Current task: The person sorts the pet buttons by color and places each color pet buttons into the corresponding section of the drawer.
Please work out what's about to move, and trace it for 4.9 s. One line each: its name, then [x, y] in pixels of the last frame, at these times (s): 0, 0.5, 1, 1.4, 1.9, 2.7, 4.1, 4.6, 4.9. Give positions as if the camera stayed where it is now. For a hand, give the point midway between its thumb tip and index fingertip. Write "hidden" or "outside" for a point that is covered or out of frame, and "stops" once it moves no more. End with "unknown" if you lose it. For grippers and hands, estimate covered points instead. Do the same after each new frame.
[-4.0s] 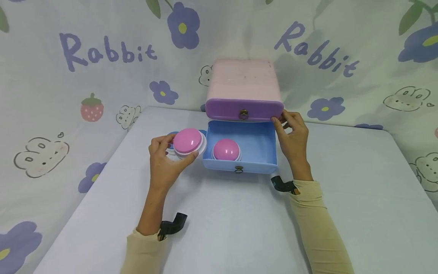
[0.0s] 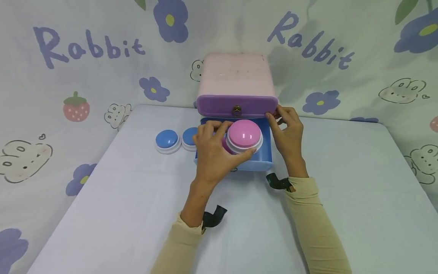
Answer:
pink pet button with white base: [244, 136] [251, 136] [256, 138] [251, 150] [251, 150] [251, 150] [252, 134] [252, 126] [252, 122]
light blue drawer: [238, 158] [238, 158] [238, 158] [238, 158] [238, 158] [234, 157] [235, 143] [236, 135] [235, 132]
left hand: [236, 138] [244, 138] [248, 139] [250, 141] [233, 151] [226, 173] [227, 152] [228, 143] [228, 138]

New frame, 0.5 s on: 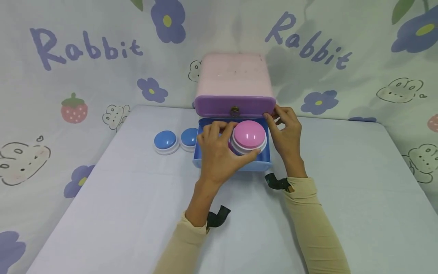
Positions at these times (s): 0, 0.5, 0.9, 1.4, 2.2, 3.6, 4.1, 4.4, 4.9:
pink pet button with white base: [249, 137] [253, 139] [249, 151] [249, 151] [249, 151] [250, 135] [250, 126] [250, 123] hidden
light blue drawer: [237, 158] [237, 158] [237, 158] [237, 158] [232, 157] [234, 144] [234, 136] [234, 133] [233, 126]
left hand: [241, 138] [246, 139] [248, 142] [231, 152] [224, 174] [225, 152] [226, 144] [226, 139] [225, 130]

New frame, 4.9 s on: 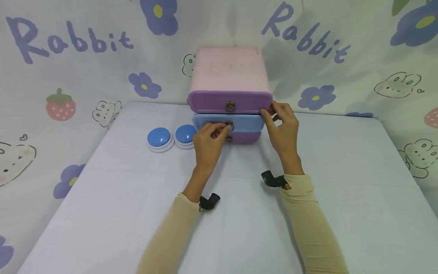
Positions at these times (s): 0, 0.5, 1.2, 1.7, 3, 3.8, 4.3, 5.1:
purple drawer: [234, 138] [234, 138] [232, 137] [231, 138] [230, 146] [229, 153] [228, 157] [228, 162]
left hand: [221, 127] [221, 129] [221, 140] [220, 143] [218, 158] [217, 169] [216, 175] [215, 183]

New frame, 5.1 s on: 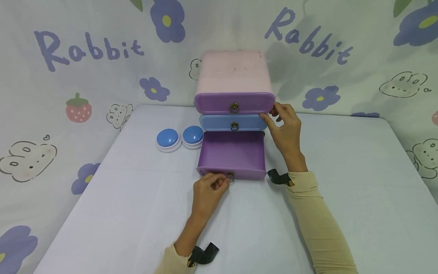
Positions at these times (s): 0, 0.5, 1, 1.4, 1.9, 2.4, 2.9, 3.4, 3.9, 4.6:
left hand: [220, 181] [220, 185] [219, 187] [219, 189] [219, 191] [188, 176] [152, 149] [158, 139] [157, 141] [160, 145]

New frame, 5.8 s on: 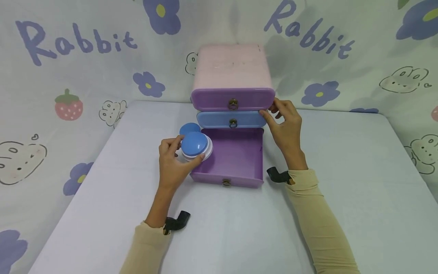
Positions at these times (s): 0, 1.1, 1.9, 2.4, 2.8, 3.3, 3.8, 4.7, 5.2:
blue pet button with white base: [196, 145] [216, 160] stops
blue pet button with white base: [190, 129] [190, 129] [190, 129] [190, 133] [190, 133] [185, 134] [186, 135] [212, 140] [234, 149]
left hand: [186, 146] [201, 149] [177, 143] [179, 137] [182, 133] [179, 135] [178, 135] [204, 141] [227, 152]

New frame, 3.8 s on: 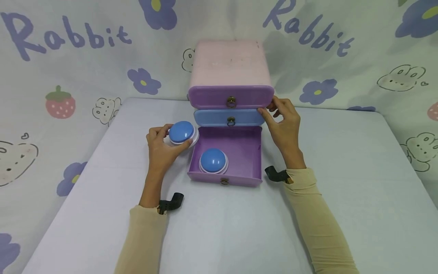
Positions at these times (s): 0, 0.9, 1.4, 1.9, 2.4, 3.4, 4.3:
purple drawer: [226, 162] [226, 162] [226, 162] [226, 162] [226, 162] [228, 159] [230, 145]
blue pet button with white base: [214, 161] [214, 161] [214, 161] [214, 161] [214, 161] [217, 158] [219, 139]
blue pet button with white base: [183, 134] [210, 139] [232, 149] [243, 156] [244, 163] [244, 157] [245, 138]
left hand: [175, 134] [201, 140] [225, 151] [235, 152] [224, 164] [218, 179] [222, 156]

